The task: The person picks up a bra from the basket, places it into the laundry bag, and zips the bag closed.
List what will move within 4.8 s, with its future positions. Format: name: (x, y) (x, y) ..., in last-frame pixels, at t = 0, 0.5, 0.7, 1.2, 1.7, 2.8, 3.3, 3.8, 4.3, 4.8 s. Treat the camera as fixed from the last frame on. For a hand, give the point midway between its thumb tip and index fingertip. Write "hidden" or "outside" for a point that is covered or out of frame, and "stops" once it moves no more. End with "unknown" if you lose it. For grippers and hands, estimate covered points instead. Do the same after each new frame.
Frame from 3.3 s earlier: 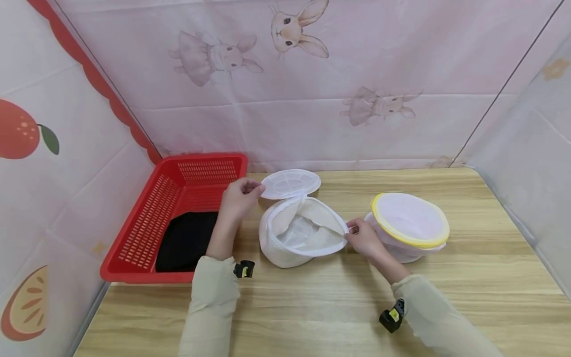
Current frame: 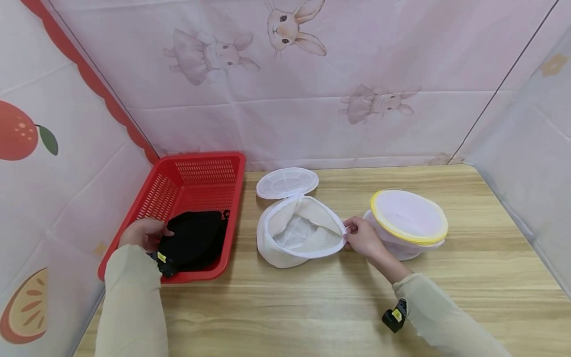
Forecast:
black bra: (194, 239) (195, 238) (196, 238) (199, 236) (201, 230) (202, 224) (199, 217) (203, 205) (213, 192) (245, 183)
left hand: (169, 229) (168, 234) (168, 233) (172, 222) (175, 223) (175, 214) (173, 213) (178, 199) (185, 188) (212, 183)
right hand: (339, 231) (339, 231) (339, 231) (339, 229) (339, 229) (338, 230) (340, 224) (336, 215) (333, 211) (333, 209)

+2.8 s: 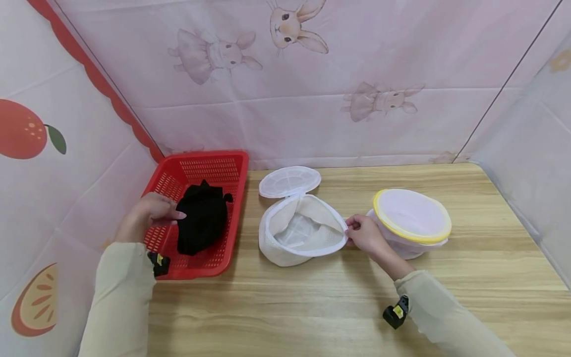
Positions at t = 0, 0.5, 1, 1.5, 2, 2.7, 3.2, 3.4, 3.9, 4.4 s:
black bra: (203, 218) (199, 212) (203, 200) (212, 185) (240, 178) (283, 191) (294, 201) (297, 204) (301, 216) (306, 220)
left hand: (179, 211) (177, 210) (181, 197) (188, 185) (214, 180) (259, 189) (272, 203) (275, 210) (275, 224) (279, 228)
right hand: (341, 228) (342, 222) (338, 213) (335, 209) (335, 208) (336, 209) (335, 208) (335, 208) (339, 203) (339, 199)

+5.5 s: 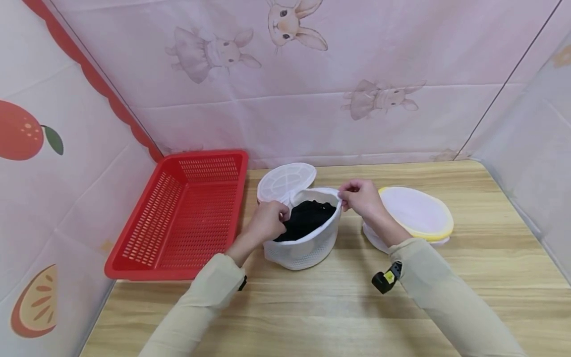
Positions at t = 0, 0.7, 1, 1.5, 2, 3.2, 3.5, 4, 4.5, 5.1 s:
left hand: (280, 225) (268, 222) (264, 225) (270, 220) (272, 217) (274, 212) (273, 210) (273, 208) (268, 210) (263, 211)
right hand: (335, 193) (342, 200) (343, 202) (340, 204) (327, 223) (307, 208) (305, 209) (307, 214) (330, 203) (344, 206)

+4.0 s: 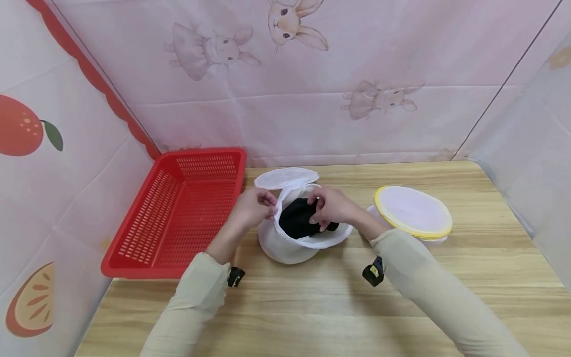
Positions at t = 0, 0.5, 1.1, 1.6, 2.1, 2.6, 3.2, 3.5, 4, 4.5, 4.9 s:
black bra: (302, 219) (313, 232) stops
white mesh laundry bag: (299, 223) (301, 223) (301, 224) (300, 224) (307, 225) stops
left hand: (272, 208) (267, 210) (262, 211) (260, 211) (269, 220) (262, 208) (257, 204) (256, 204) (256, 199) (259, 195) (260, 186)
right hand: (306, 214) (328, 203) (342, 206) (345, 212) (350, 198) stops

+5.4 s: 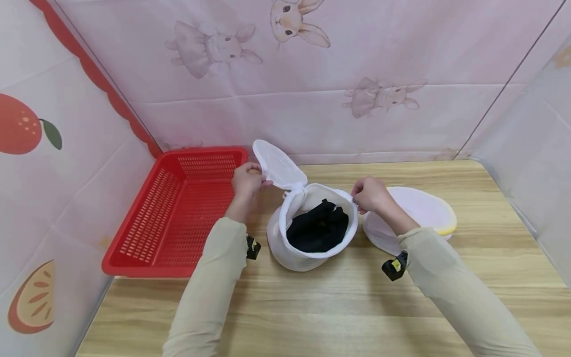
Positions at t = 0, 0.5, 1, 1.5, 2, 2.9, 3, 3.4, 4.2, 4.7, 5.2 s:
left hand: (261, 173) (266, 168) (274, 168) (272, 180) (266, 189) (266, 207) (267, 204) (266, 199) (271, 203) (270, 199) (276, 196)

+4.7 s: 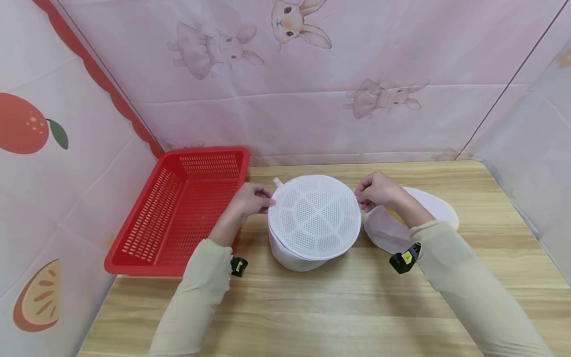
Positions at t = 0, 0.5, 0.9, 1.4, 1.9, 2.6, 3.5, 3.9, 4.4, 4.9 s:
white mesh laundry bag: (313, 222) (314, 226) (317, 233) (321, 237) (320, 237) (320, 236) (314, 234) stops
left hand: (271, 200) (277, 197) (286, 200) (293, 203) (293, 203) (292, 201) (277, 206) (283, 196) (302, 190) (305, 197)
right hand: (353, 199) (352, 193) (346, 190) (330, 193) (328, 198) (335, 196) (343, 197) stops

